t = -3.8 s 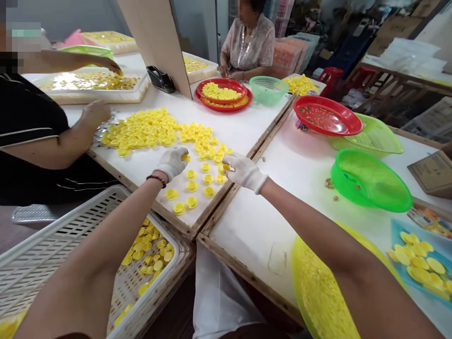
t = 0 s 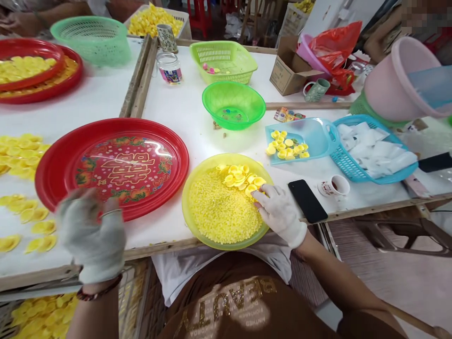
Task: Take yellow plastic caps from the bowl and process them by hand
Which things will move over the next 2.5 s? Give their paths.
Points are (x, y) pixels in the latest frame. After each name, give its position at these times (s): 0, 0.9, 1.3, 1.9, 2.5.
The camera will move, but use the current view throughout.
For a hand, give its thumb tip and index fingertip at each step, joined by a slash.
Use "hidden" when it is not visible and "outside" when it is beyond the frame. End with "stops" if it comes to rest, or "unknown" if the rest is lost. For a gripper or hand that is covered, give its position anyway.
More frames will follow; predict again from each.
yellow plastic cap: hidden hidden (245, 187) (258, 203) (259, 201)
left hand: (139, 196)/(133, 186) (222, 209)/(226, 207) (234, 181)/(235, 181) (224, 179)/(225, 178) (222, 182)/(222, 171)
right hand: (257, 203)/(251, 195) (250, 202)/(249, 202) (249, 191)/(249, 189) (255, 202)/(253, 204) (215, 231)/(222, 227)

